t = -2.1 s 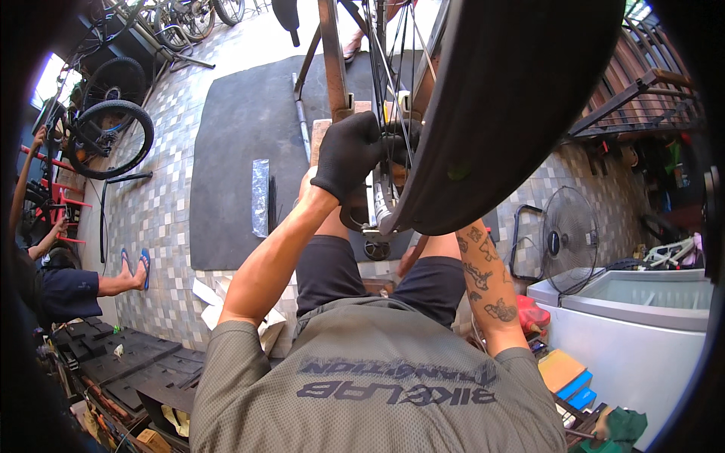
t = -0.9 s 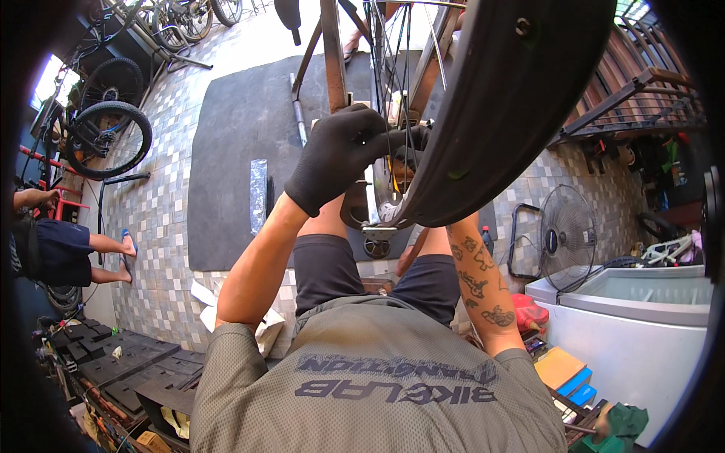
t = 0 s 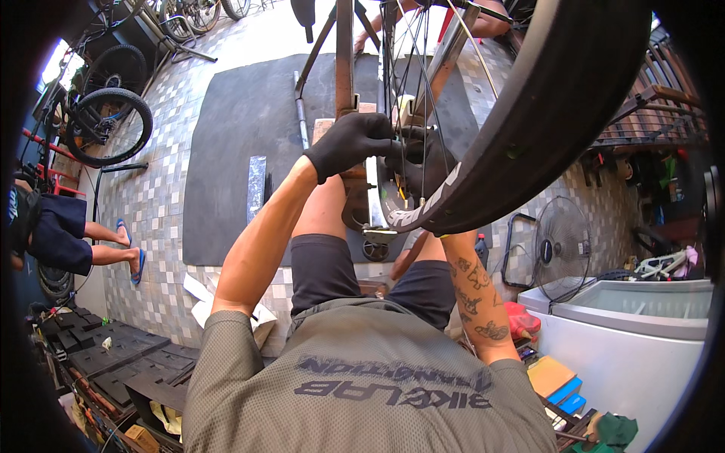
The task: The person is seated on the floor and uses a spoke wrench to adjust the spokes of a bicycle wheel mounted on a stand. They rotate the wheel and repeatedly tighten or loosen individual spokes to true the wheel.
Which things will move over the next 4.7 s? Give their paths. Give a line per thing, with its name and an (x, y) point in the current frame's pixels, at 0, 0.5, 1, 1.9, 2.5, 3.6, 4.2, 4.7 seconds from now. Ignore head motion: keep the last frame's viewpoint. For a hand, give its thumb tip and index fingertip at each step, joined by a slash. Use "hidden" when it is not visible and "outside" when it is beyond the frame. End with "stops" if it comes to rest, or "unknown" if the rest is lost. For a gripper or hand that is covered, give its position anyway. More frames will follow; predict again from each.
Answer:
black spoked bicycle wheel: (487, 96) (481, 102) (482, 104) (492, 103) (483, 103) (479, 108) (486, 109) (494, 111)
small green spoke wrench: (401, 143) (404, 138) (406, 134) (402, 140) (399, 144) hidden (420, 134) (418, 154)
left hand: (398, 147)/(384, 142) (403, 134)/(382, 129) (395, 129)/(389, 124) (401, 139)/(398, 130) (390, 151)/(391, 144) (402, 149)/(378, 147) (414, 154)/(401, 149) (461, 87)/(459, 76)
right hand: (400, 155)/(409, 136) (396, 152)/(389, 136) (398, 145)/(400, 140) (390, 157)/(394, 150) (390, 159)/(402, 142) (394, 163)/(385, 146) (430, 139)/(427, 130) (425, 155)/(421, 149)

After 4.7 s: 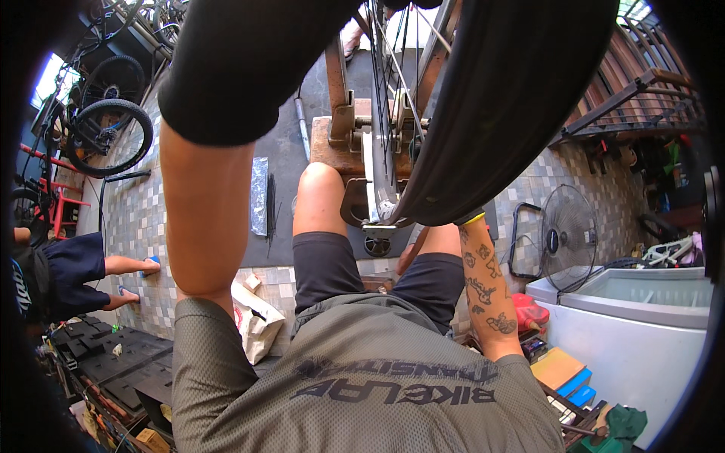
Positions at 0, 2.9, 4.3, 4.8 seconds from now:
black spoked bicycle wheel: (478, 96) (322, 59) (283, 71) (281, 64)
small green spoke wrench: (416, 147) (413, 156) (382, 146) hidden
left hand: (440, 73)/(441, 63) (388, 132)/(388, 113) (350, 117)/(352, 120) (380, 137)/(372, 142)
right hand: (422, 147)/(418, 141) (420, 158)/(412, 159) (379, 166)/(383, 149) (385, 159)/(393, 138)

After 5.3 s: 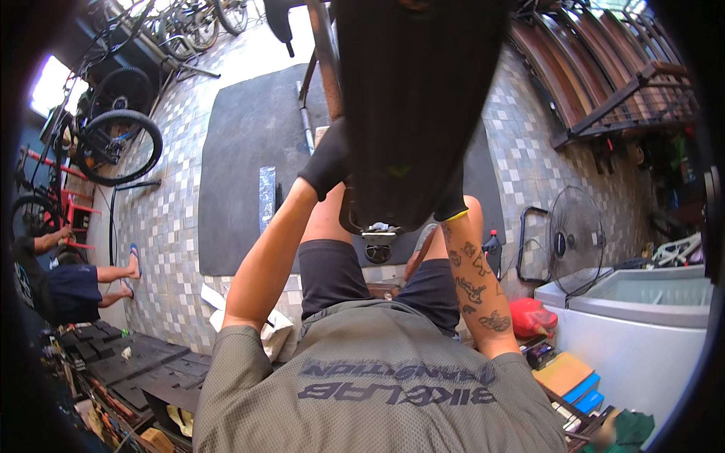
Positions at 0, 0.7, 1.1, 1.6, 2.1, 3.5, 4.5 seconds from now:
black spoked bicycle wheel: (413, 96) (467, 95) (465, 99) (459, 102) (469, 101) (463, 103) (294, 83)
left hand: (379, 131)/(375, 121) (382, 125)/(388, 125) (374, 135)/(387, 133) (387, 146)/(376, 141) (398, 145)/(378, 132) (394, 147)/(385, 150) (375, 154)/(363, 159)
right hand: (403, 142)/(404, 130) (389, 153)/(389, 145) (386, 161)/(387, 149) (384, 154)/(388, 138) (398, 138)/(396, 125) (406, 159)/(405, 156) (384, 155)/(386, 152)

